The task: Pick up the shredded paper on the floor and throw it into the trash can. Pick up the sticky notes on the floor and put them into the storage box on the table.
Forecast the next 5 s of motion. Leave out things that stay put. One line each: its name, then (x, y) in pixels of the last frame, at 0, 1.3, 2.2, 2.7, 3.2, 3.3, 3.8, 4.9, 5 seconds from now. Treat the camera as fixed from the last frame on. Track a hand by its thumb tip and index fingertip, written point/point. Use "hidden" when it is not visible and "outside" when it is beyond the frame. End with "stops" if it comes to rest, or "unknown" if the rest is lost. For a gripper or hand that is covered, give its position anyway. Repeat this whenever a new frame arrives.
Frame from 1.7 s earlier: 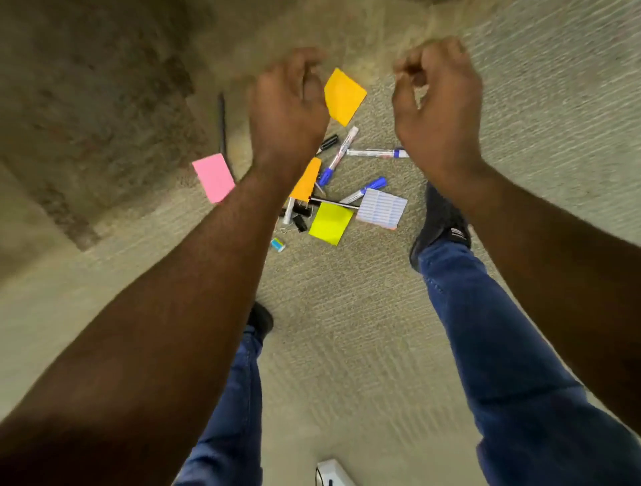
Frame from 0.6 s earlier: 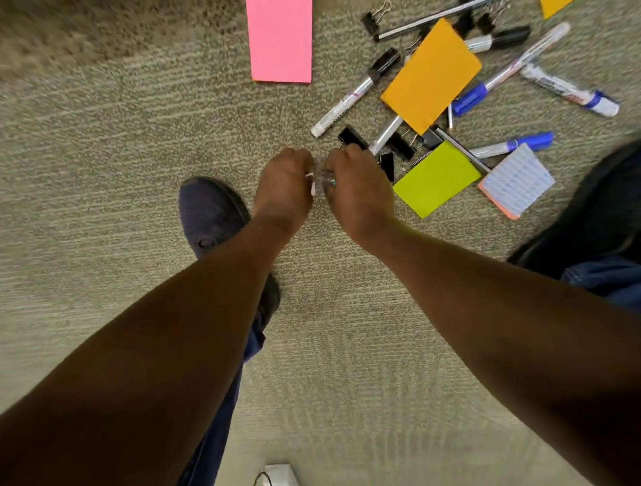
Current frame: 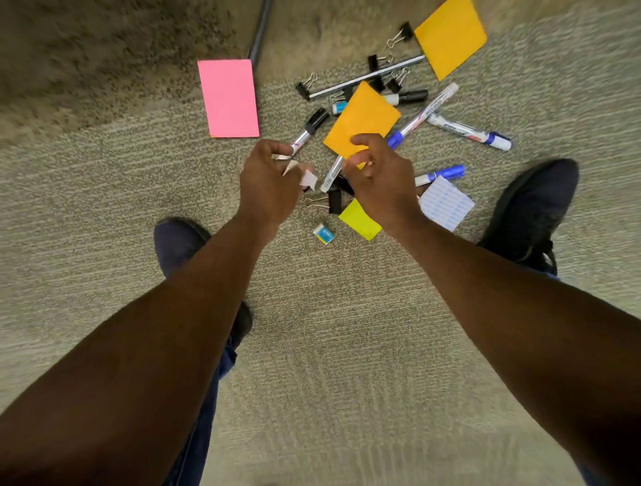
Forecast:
pink sticky notes: (228, 98) (228, 98) (228, 98) (229, 96) (232, 97) (230, 96) (258, 108) (292, 94) (308, 98)
orange sticky note: (362, 120) (362, 120) (362, 120) (357, 126) (338, 167) (337, 164) (332, 167) (353, 49) (344, 53)
left hand: (301, 165)/(297, 156) outside (346, 129)/(354, 115) (247, 106)/(197, 94) (236, 99)/(211, 99) (228, 101)/(216, 104) (257, 113)/(244, 107) (284, 85)/(289, 81) (287, 55)/(308, 73)

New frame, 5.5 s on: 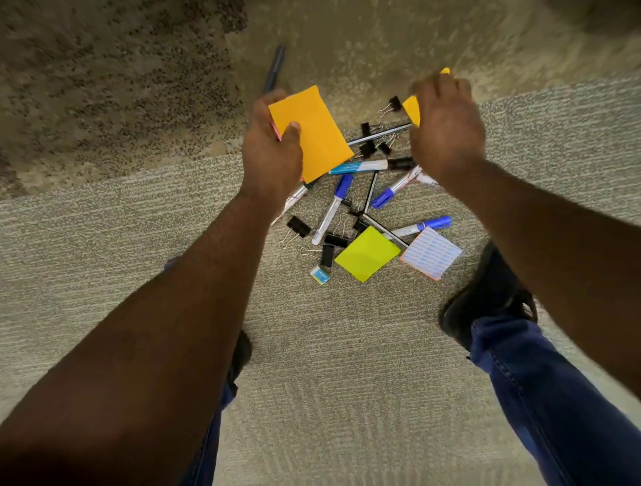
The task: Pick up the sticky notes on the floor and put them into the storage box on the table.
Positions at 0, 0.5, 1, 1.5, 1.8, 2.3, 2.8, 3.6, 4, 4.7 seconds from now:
pink sticky notes: (275, 128) (280, 119) (295, 159) (283, 180) (261, 187) (269, 192) (249, 187) (248, 195) (180, 217) hidden
orange sticky note: (312, 133) (302, 155) (324, 189) (304, 187) (282, 192) (287, 197) (272, 190) (270, 199) (223, 213) hidden
yellow-orange sticky note: (414, 107) (424, 128) (378, 189) (315, 213) (295, 217) (301, 226) (289, 216) (285, 225) (253, 249) hidden
lime green sticky note: (368, 253) (368, 253) (368, 253) (368, 253) (355, 263) (365, 262) (387, 215) (420, 277) (392, 265) hidden
white patterned sticky note pad: (432, 253) (432, 253) (432, 253) (432, 253) (432, 253) (432, 253) (432, 253) (427, 266) (421, 297) hidden
thin silver pen barrel: (385, 230) (385, 230) (385, 230) (385, 230) (396, 247) (383, 267) (350, 302) stops
left hand: (291, 126)/(281, 102) (276, 152)/(275, 112) (319, 169)/(331, 181) (305, 197)/(304, 201) (285, 203)/(284, 203) (291, 206)/(287, 204) (275, 201)/(274, 214) (273, 210)/(272, 221) (216, 236)/(220, 227) unknown
right hand: (426, 127)/(421, 88) (446, 111)/(442, 92) (390, 165)/(392, 160) (378, 239)/(378, 220) (377, 253)/(360, 231) (384, 273)/(389, 264) (413, 214)/(412, 212) (439, 269)/(441, 256) (409, 259)/(414, 248) unknown

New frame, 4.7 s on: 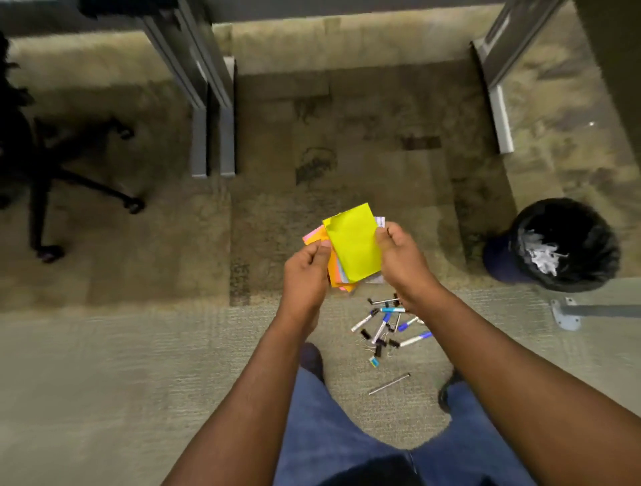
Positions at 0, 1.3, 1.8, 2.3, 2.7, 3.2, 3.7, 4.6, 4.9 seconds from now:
orange sticky note: (322, 238) outside outside outside outside outside outside outside outside
yellow-orange sticky note: (337, 278) outside outside outside hidden hidden hidden outside outside
lime green sticky note: (354, 243) outside outside outside outside outside outside outside outside
left hand: (325, 243)/(341, 245) outside outside outside outside outside outside outside outside
right hand: (370, 228)/(362, 233) outside outside outside outside outside outside outside outside

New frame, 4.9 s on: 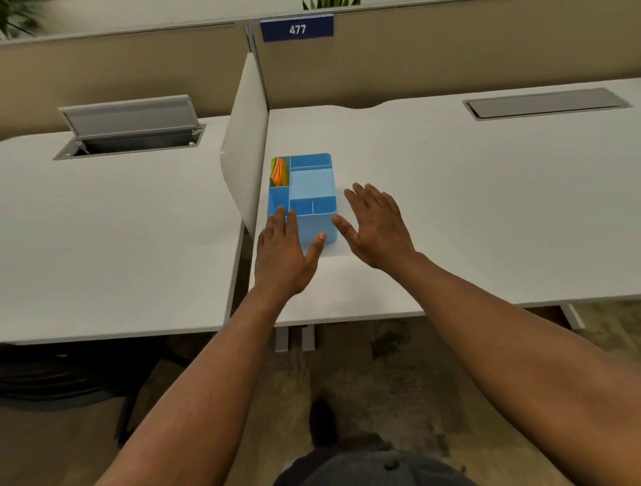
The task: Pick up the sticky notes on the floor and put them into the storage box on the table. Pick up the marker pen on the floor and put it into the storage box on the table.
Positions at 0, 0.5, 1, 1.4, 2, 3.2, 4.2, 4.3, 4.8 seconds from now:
left hand: (321, 236)/(290, 209) (381, 358)/(341, 320) outside outside outside outside outside outside outside
right hand: (337, 218)/(350, 191) (422, 340)/(428, 300) outside outside outside outside outside outside outside

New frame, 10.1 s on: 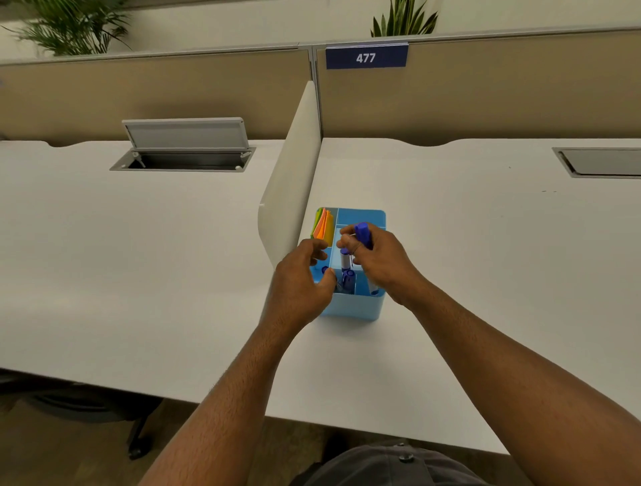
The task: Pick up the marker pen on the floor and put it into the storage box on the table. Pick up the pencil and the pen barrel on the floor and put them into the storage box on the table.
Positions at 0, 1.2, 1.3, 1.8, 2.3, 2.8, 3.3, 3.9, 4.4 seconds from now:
white marker with bright blue cap: (368, 253) (384, 223) (364, 215) (347, 262) (347, 272) (347, 272) (347, 272) hidden hidden
left hand: (335, 269)/(325, 241) (342, 288)/(336, 263) (338, 286)/(332, 262) (345, 277)/(336, 244) (347, 285)/(330, 255) (409, 363)/(373, 311) outside/(425, 467) outside outside
right hand: (346, 230)/(344, 230) (382, 210)/(384, 201) (370, 199)/(370, 189) (344, 243)/(342, 229) (358, 273)/(368, 251) (426, 365)/(437, 319) outside outside outside

